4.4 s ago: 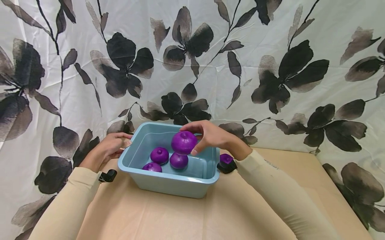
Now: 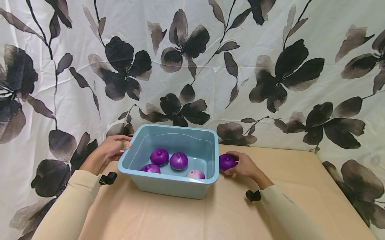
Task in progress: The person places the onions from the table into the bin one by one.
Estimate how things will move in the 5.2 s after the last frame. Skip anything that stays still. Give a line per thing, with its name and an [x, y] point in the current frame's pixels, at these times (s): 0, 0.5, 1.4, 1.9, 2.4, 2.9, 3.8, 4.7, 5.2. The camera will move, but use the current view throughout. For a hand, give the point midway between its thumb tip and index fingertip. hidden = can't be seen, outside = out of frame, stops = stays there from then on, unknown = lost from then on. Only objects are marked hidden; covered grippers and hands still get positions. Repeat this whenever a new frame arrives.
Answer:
purple onion: [227, 163] [231, 160] [226, 150] [210, 148] [191, 150] [177, 154] [170, 170] [174, 175] [174, 175]
right hand: [230, 163] [235, 160] [232, 150] [216, 150] [197, 152] [181, 156] [176, 175] [192, 178] [196, 180]

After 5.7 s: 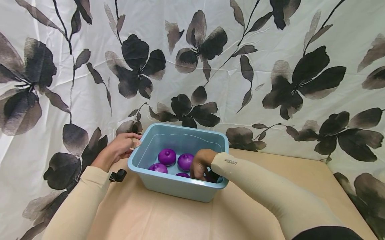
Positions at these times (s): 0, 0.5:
right hand: [204, 182] [200, 172]

